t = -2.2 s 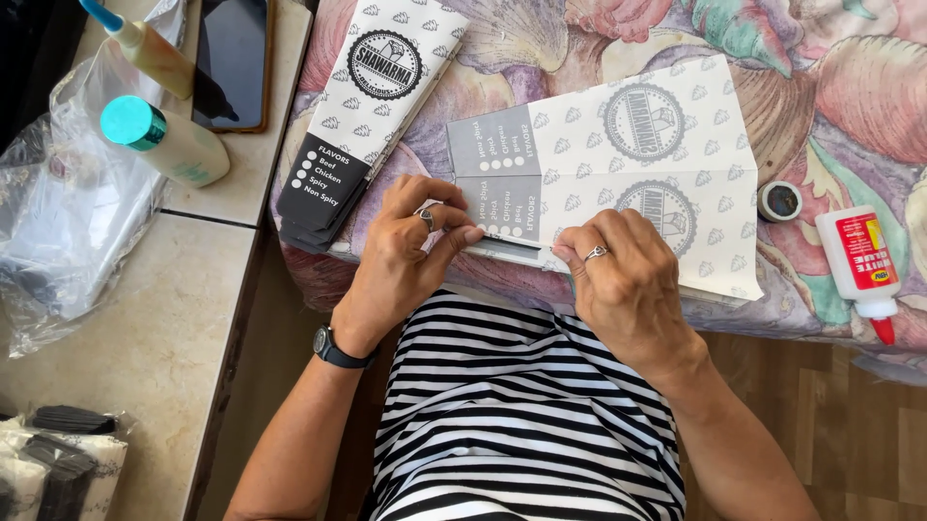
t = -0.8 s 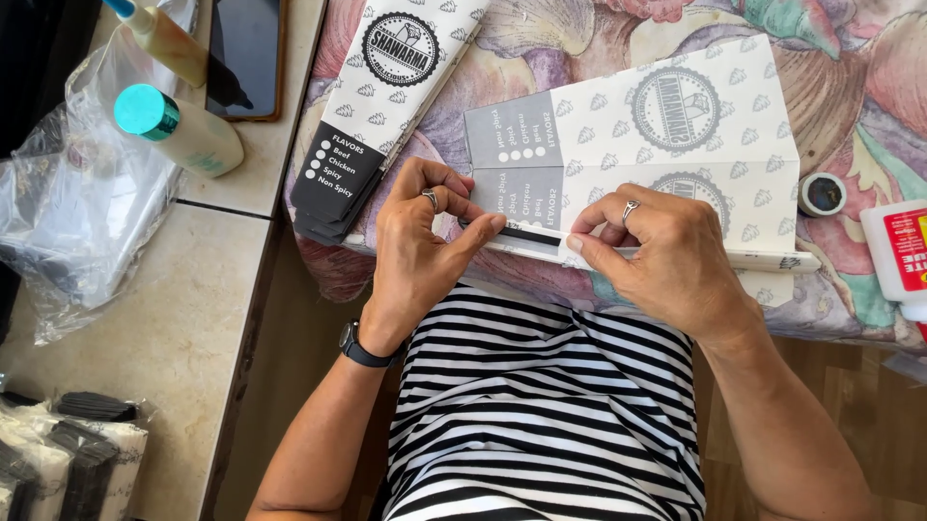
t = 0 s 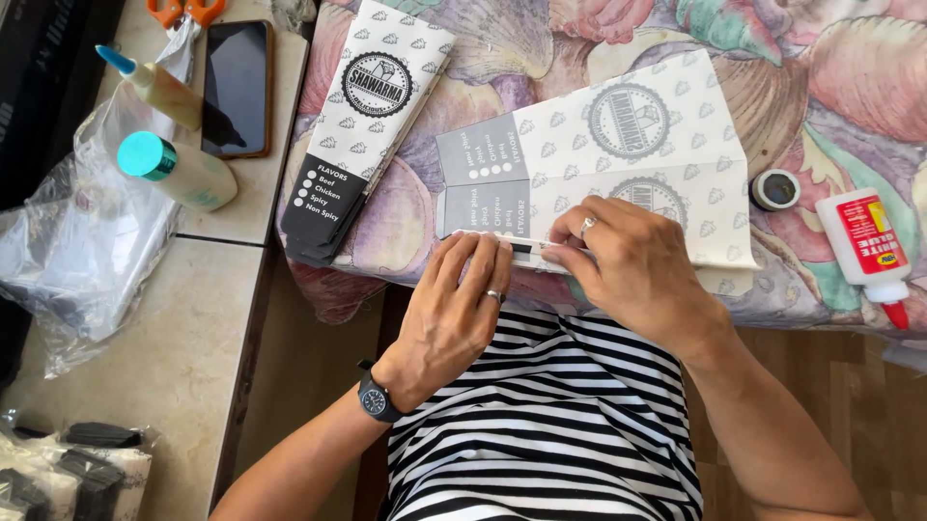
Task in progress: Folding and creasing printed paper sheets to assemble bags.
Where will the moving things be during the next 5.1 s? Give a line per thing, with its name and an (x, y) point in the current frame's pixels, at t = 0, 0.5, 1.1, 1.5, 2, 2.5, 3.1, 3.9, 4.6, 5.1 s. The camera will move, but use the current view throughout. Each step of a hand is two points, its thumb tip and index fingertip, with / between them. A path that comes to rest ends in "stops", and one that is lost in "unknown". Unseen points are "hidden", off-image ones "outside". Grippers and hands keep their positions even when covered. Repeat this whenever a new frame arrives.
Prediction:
printed shawarma paper bag sheet: (597, 177) (597, 173) (598, 177) (595, 179) (600, 180) (602, 178) (604, 180) (595, 179) (578, 182) (580, 181)
small round black and white jar: (776, 190) (776, 190) (776, 190) (776, 190) (776, 190) (776, 190) (777, 188) (705, 283) (734, 273) (755, 282)
left hand: (492, 267)/(511, 245) (501, 285)/(552, 249) (506, 280)/(604, 252) (512, 274)/(617, 256) (512, 266)/(630, 257) (516, 269)/(631, 255) (514, 272)/(626, 253) (519, 269)/(625, 250) (510, 275)/(619, 255) (519, 277)/(623, 258)
right hand: (554, 246)/(559, 243) (601, 250)/(607, 248) (641, 260)/(655, 256) (632, 264)/(640, 254) (659, 265)/(677, 258) (687, 261)/(708, 261) (758, 207)/(788, 189) (692, 291)/(693, 273) (724, 288)/(731, 267) (745, 297)/(756, 272)

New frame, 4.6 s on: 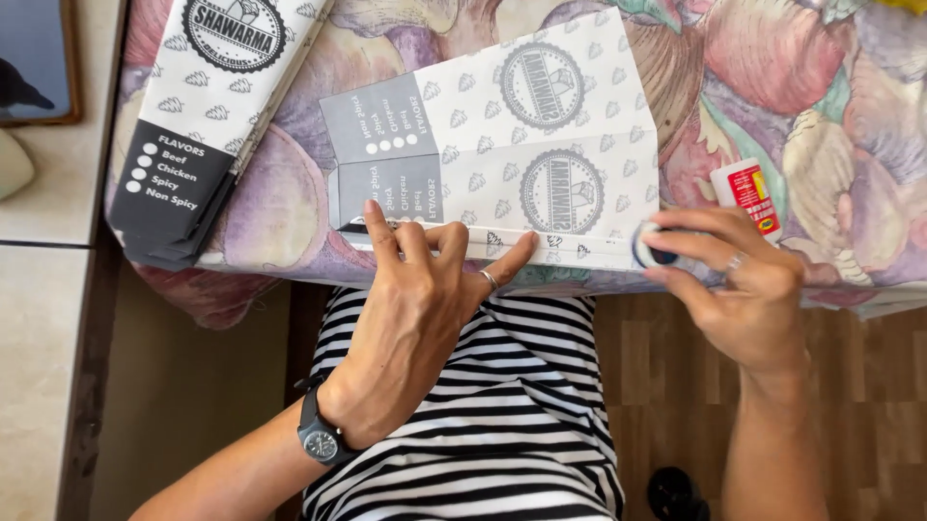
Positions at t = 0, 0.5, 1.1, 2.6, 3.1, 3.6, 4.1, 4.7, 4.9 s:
small round black and white jar: (655, 245) (671, 253) (512, 259) hidden (261, 228) (276, 205) (288, 185) (278, 183) (278, 183)
left hand: (430, 258)/(546, 232) (441, 261)/(550, 235) (418, 254)/(463, 233) (505, 254)/(478, 235) (305, 190)/(284, 183) (336, 194)/(312, 179) (304, 197)/(287, 165) (397, 224)/(375, 237) (398, 221)/(357, 264)
right hand: (644, 260)/(652, 239) (662, 268)/(673, 243) (510, 271)/(507, 249) (499, 263)/(514, 237) (504, 255)/(514, 240) (508, 251)/(517, 237) (482, 283)/(514, 236) (535, 222)/(517, 232) (529, 220)/(519, 232)

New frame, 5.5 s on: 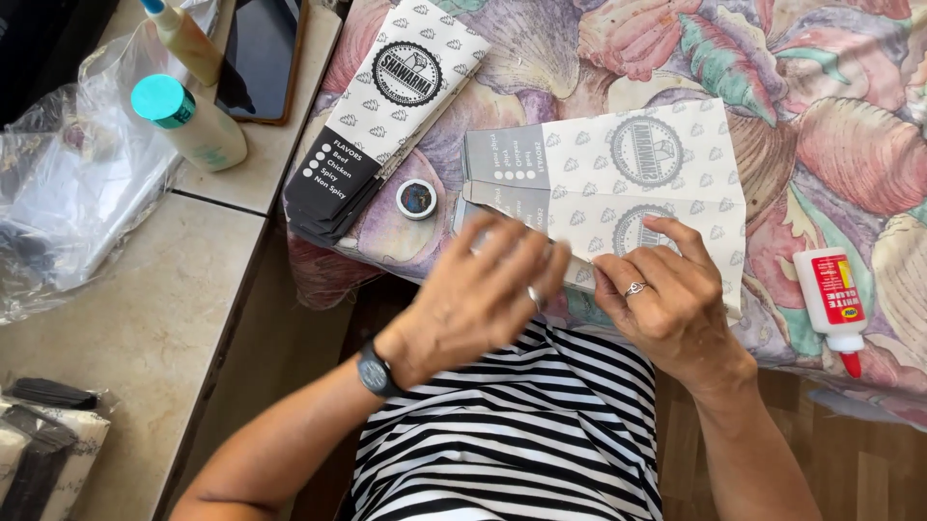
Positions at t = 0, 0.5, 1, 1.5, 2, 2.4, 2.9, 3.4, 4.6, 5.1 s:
printed shawarma paper bag sheet: (604, 197) (598, 204) (594, 186) (595, 192) (591, 201) (598, 231) (611, 230) (610, 223) (602, 223) (601, 225)
left hand: (554, 269)/(566, 245) (546, 276)/(552, 265) (566, 286)/(555, 236) (564, 288)/(550, 234) (563, 283)/(550, 233) (549, 274)/(552, 258) (501, 216)/(508, 222) (503, 212)/(502, 225) (522, 213)/(488, 244) (517, 216)/(522, 225)
right hand: (595, 257)/(604, 264) (670, 216)/(677, 224) (596, 242)/(581, 251) (574, 102)/(576, 110) (585, 188)/(593, 195) (549, 241)/(557, 245) (557, 240)/(562, 244) (636, 266)/(632, 268) (659, 283)/(668, 274) (680, 282)/(683, 281)

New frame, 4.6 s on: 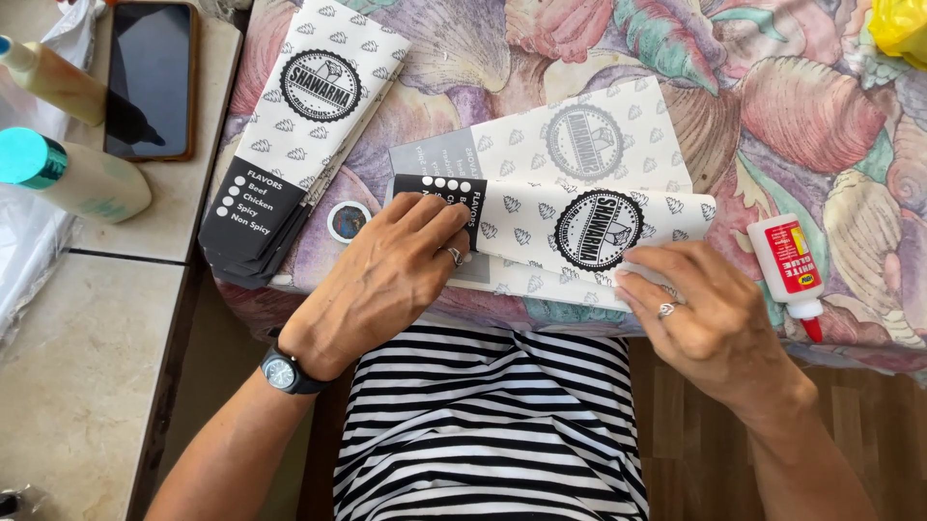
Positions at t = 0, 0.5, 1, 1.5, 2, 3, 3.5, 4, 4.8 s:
printed shawarma paper bag sheet: (550, 232) (550, 233) (549, 233) (551, 237) (551, 235) (536, 242) (568, 229) (538, 246) (538, 240)
small round black and white jar: (349, 221) (349, 221) (349, 221) (349, 221) (349, 221) (349, 221) (431, 218) (519, 215) (671, 210)
left hand: (462, 234)/(431, 271) (460, 235)/(466, 244) (474, 243)/(473, 258) (475, 244)/(489, 248) (536, 310)/(520, 255) (492, 286)/(531, 269) (495, 326)/(552, 286) (499, 290)/(529, 272) (496, 296)/(537, 272)
right hand: (618, 285)/(626, 274) (639, 281)/(642, 281) (638, 285)/(639, 281) (630, 279)/(621, 272) (605, 275)/(617, 278) (618, 284)/(587, 240) (372, 232)/(351, 216) (515, 233)/(501, 208) (669, 231)/(669, 200)

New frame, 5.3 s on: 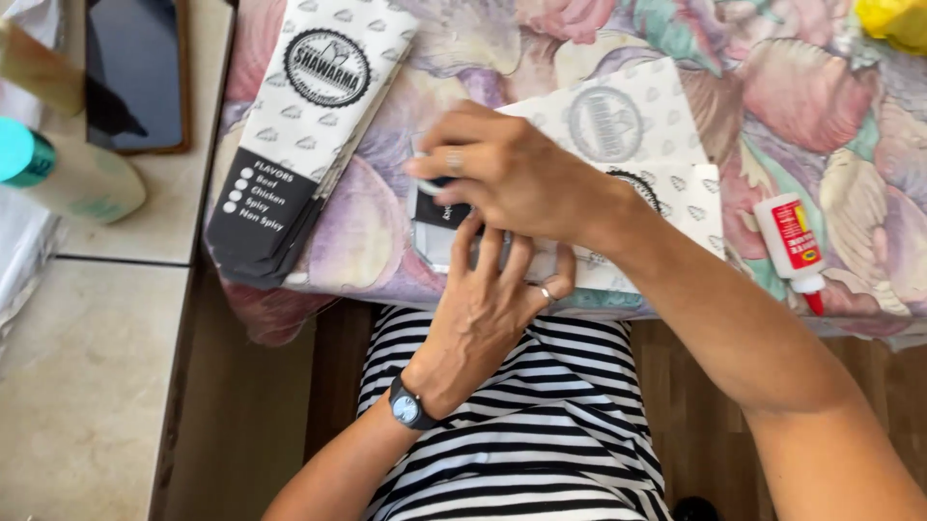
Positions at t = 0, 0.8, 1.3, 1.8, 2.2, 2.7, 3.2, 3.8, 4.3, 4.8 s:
printed shawarma paper bag sheet: (579, 217) (569, 213) (568, 212) (566, 212) (573, 215) (565, 215) (565, 222) (570, 218) (576, 216) (416, 52)
small round black and white jar: (432, 177) (684, 263) (749, 237) (678, 208) (416, 164) (678, 163) (490, 165) (710, 207) stops
left hand: (508, 282)/(570, 249) (478, 288)/(571, 242) (570, 305)/(574, 244) (530, 299)/(631, 261) (526, 300)/(621, 271) (532, 289)/(627, 260) (523, 293)/(629, 264) (550, 269)/(581, 244) (562, 253)/(596, 249) (359, 31)/(370, 22)
right hand: (437, 190)/(415, 172) (679, 291)/(674, 257) (734, 252)/(761, 224) (666, 232)/(668, 199) (411, 197)/(413, 167) (675, 194)/(676, 153) (487, 195)/(481, 177) (687, 209)/(700, 191) (693, 214)/(707, 193) (684, 217)/(707, 190)

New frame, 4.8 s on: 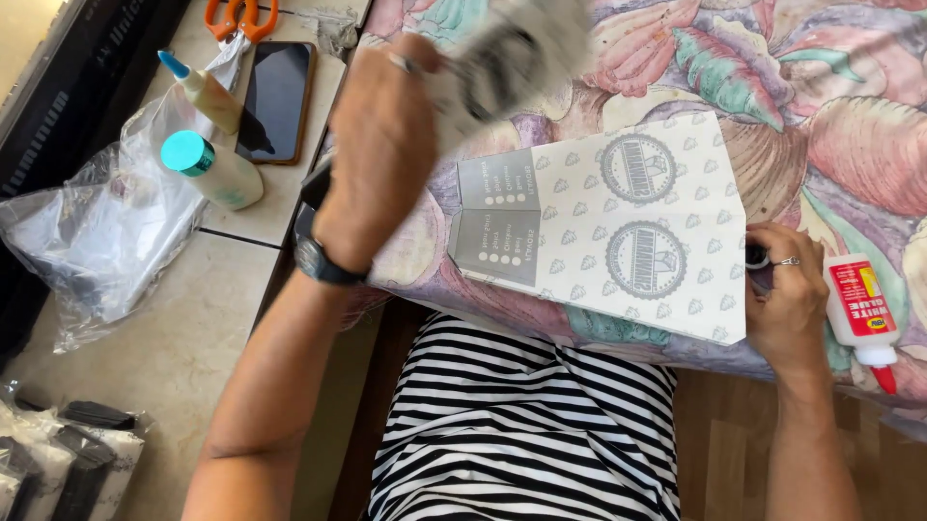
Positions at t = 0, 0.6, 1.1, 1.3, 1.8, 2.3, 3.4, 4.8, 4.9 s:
printed shawarma paper bag sheet: (463, 94) (388, 139) (395, 136) (391, 134) (393, 140) (397, 133) (406, 130) (391, 132) (391, 132)
small round black and white jar: (756, 253) (756, 250) (756, 251) (757, 251) (756, 246) (754, 249) (748, 235) stops
left hand: (424, 78)/(427, 72) (404, 188)/(371, 137) (411, 175)/(375, 131) (407, 183)/(378, 136) (402, 186)/(381, 148) (444, 138)/(381, 59) (447, 107)/(410, 41) (487, 270)/(468, 230) (483, 268)/(470, 227)
right hand: (724, 260)/(750, 235) (723, 257)/(748, 232) (724, 256)/(751, 231) (725, 254)/(748, 230) (727, 257)/(757, 227) (726, 259)/(752, 229) (738, 282)/(743, 267) (602, 293)/(610, 283) (601, 293)/(607, 282)

